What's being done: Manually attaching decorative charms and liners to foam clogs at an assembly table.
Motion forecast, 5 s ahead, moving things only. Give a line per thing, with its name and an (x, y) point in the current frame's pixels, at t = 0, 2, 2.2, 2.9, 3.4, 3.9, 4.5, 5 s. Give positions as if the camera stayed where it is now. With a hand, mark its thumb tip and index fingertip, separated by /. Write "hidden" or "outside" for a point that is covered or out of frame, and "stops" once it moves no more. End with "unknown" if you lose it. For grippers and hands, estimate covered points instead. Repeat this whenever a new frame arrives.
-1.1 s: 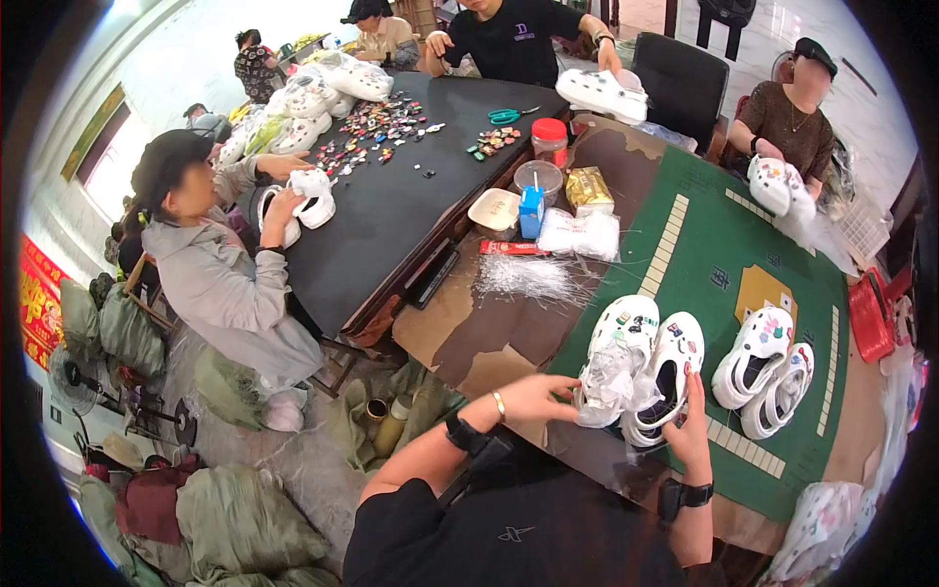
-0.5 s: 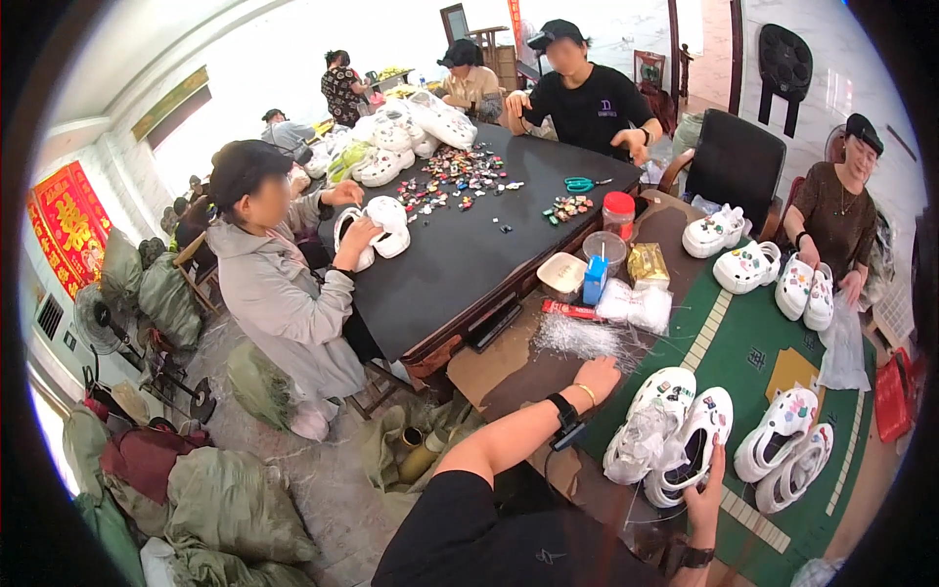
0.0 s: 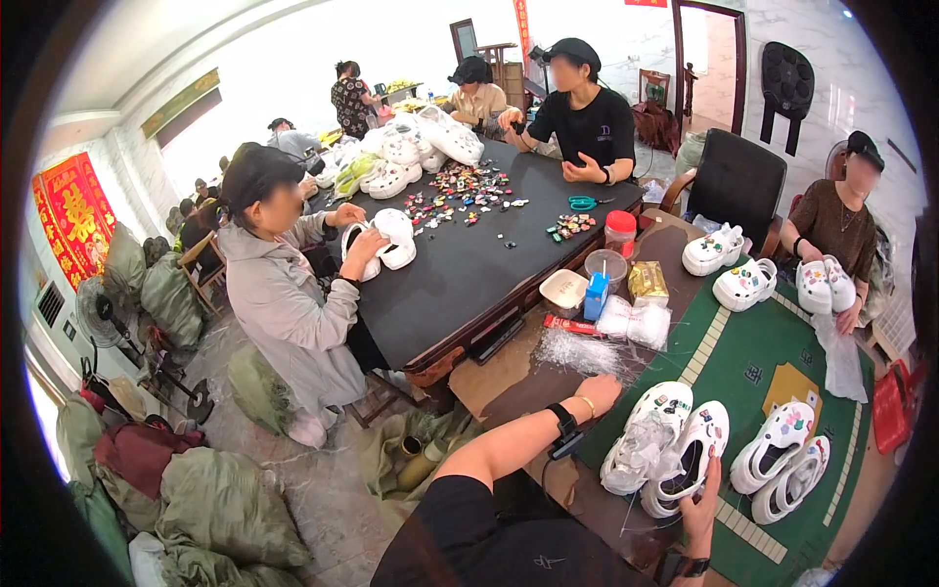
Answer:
thin plastic loop fastener: hidden (666, 492) (676, 496) (685, 505) (685, 492) (679, 491) hidden hidden
left hand: (611, 394)/(611, 391) (645, 452)/(656, 445) (650, 478)/(663, 473) (671, 501)/(666, 490) (682, 477)/(676, 477) (669, 480)/(665, 477) (681, 465)/(678, 463) (680, 462)/(680, 462)
right hand: (683, 495)/(714, 457) (698, 506)/(698, 506) (697, 508)/(697, 508) (690, 520)/(689, 521) (683, 502)/(683, 507) (682, 500)/(681, 505) (708, 484)/(708, 483) (700, 475)/(701, 464)

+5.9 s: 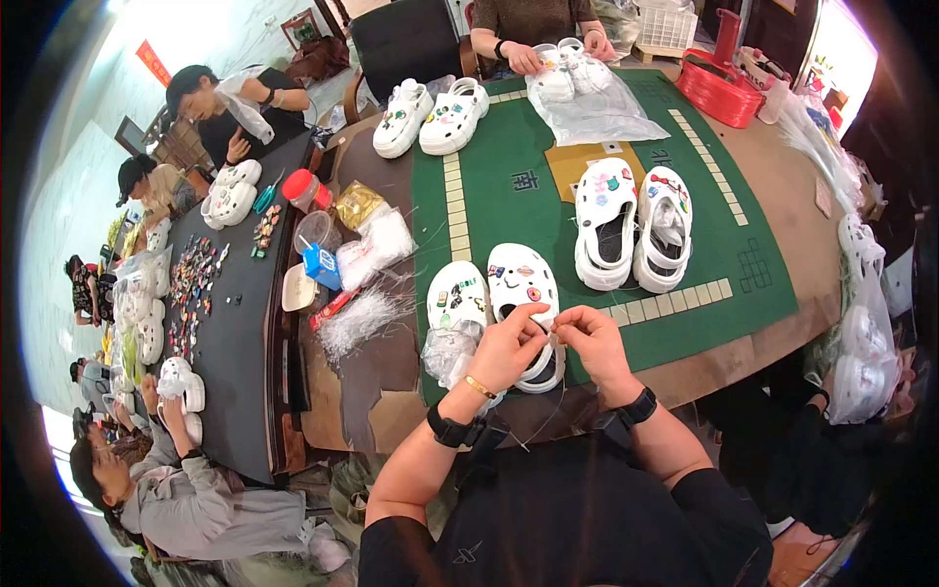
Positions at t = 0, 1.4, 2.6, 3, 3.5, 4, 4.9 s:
pair of white clogs with smiley charms: (493, 313) (493, 313) (494, 322) (499, 322) (677, 251) (721, 236) (678, 318)
pair of white clogs with pink heart charms: (180, 393) (180, 393) (332, 393) (331, 394) (365, 385) (481, 335) (485, 330)
left hand: (541, 337)/(543, 309) (544, 343)/(550, 310) (312, 415)/(305, 417) (312, 414)/(307, 419) (338, 409)/(329, 416) (490, 335)/(469, 337) (475, 394)/(466, 365)
right hand: (560, 328)/(557, 321) (556, 345)/(556, 340) (485, 395)/(478, 378) (482, 367)/(484, 355) (782, 210)/(776, 203) (770, 237)/(772, 233) (565, 396)/(547, 361)

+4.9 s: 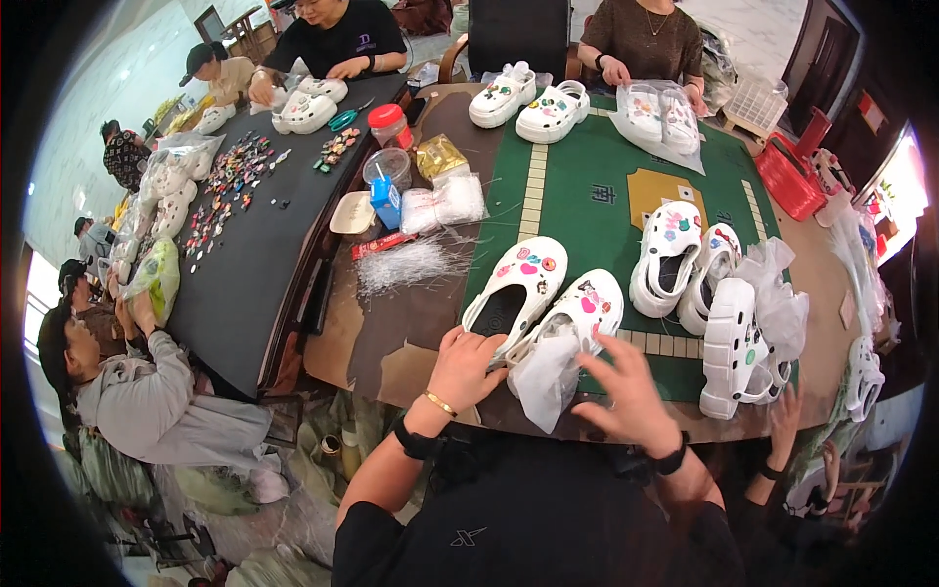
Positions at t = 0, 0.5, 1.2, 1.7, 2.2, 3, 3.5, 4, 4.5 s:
thin plastic loop fastener: hidden hidden hidden hidden hidden hidden (452, 282) (605, 360) (602, 363)
left hand: (503, 371)/(505, 340) (546, 381)/(551, 356) (571, 387)/(574, 377) (574, 368)/(572, 354) (495, 309)/(490, 301) (452, 294)/(449, 291) (449, 294)/(449, 292) (596, 369)/(595, 363) (575, 331)/(574, 328)
right hand: (593, 398)/(592, 358) (597, 335)/(607, 309) (595, 312)/(596, 291) (603, 375)/(613, 332) (604, 367)/(622, 332) (599, 343)/(610, 312) (617, 345)/(628, 313) (611, 372)/(610, 361) (611, 374)/(613, 374)

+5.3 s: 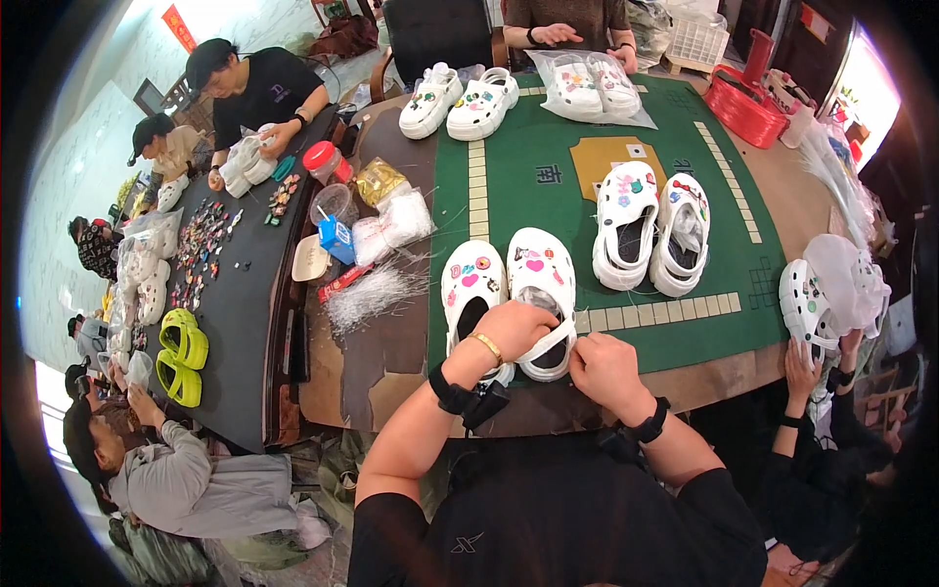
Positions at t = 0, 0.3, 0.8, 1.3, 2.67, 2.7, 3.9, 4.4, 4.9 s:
thin plastic loop fastener: (569, 339) (570, 333) (573, 331) (579, 316) stops
left hand: (548, 328)/(551, 323) (550, 335)/(554, 331) (547, 331)/(544, 329) (566, 318)/(561, 316) (560, 319)/(564, 319) (561, 320)/(564, 319) (562, 323)/(564, 323) (563, 331)/(564, 327) (571, 329)/(572, 325)
right hand: (576, 353)/(584, 358) (573, 349)/(579, 352) (589, 338)/(594, 342) (593, 322)/(592, 320) (575, 332)/(578, 311) stops

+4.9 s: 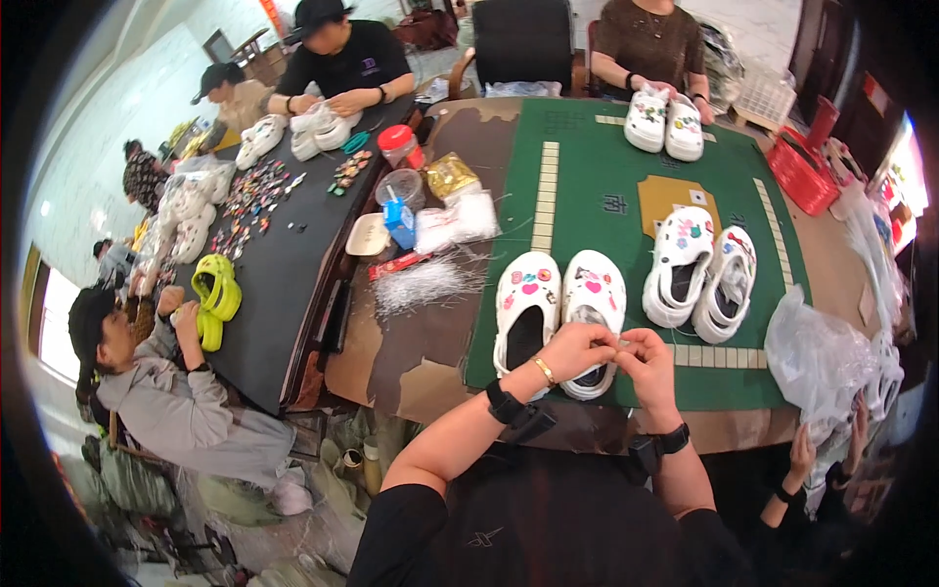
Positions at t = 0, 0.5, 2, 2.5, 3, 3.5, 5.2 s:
pair of white clogs with pink heart charms: (560, 316) (560, 316) (558, 318) (555, 320) (556, 322) (662, 335) hidden
thin plastic loop fastener: (618, 346) (616, 326) hidden hidden hidden hidden hidden
left hand: (613, 352)/(614, 349) (610, 343)/(615, 336) (474, 359)/(464, 347) (476, 361)/(469, 351) (475, 371)/(471, 366) (454, 388)/(451, 381) (444, 278)/(444, 278)
right hand: (617, 354)/(622, 340) (619, 346)/(624, 328) (594, 350)/(594, 319) (563, 348)/(564, 310) (571, 354)/(573, 328) (725, 299)/(717, 302) (726, 295)/(731, 274)

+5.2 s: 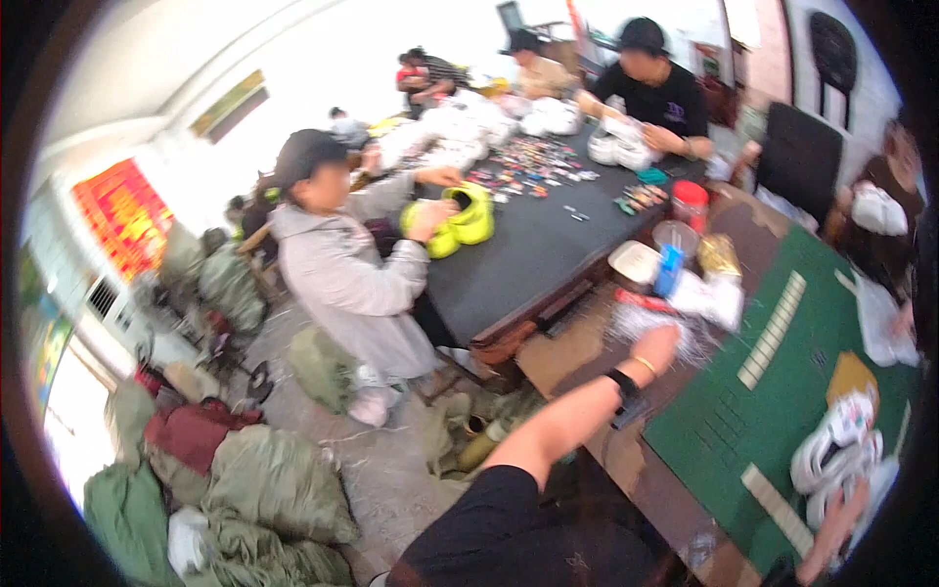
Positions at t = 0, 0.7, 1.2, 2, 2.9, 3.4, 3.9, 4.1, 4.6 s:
pair of lime green clogs: (449, 219) (449, 219) (449, 219) (557, 357) (629, 404) (695, 452) (693, 444) stops
thin plastic loop fastener: (675, 332) (715, 441) (730, 460) (750, 477) (754, 476) (762, 483) (760, 478) (756, 490) (741, 505)
left hand: (666, 337)/(664, 337) (714, 433)/(719, 428) (703, 450)/(712, 437) (559, 371)/(555, 356) (636, 393)/(637, 385) (701, 466)/(701, 450) (698, 488)/(719, 467) (703, 511)/(707, 499) (725, 494)/(734, 487)
right hand: (839, 483)/(852, 467) (707, 455)/(719, 429) (727, 469)/(719, 473) (748, 482)/(741, 488) (748, 484)/(740, 487) (752, 494)/(746, 494) (754, 487)/(745, 491) (753, 505)/(745, 508) (719, 540)/(722, 537)

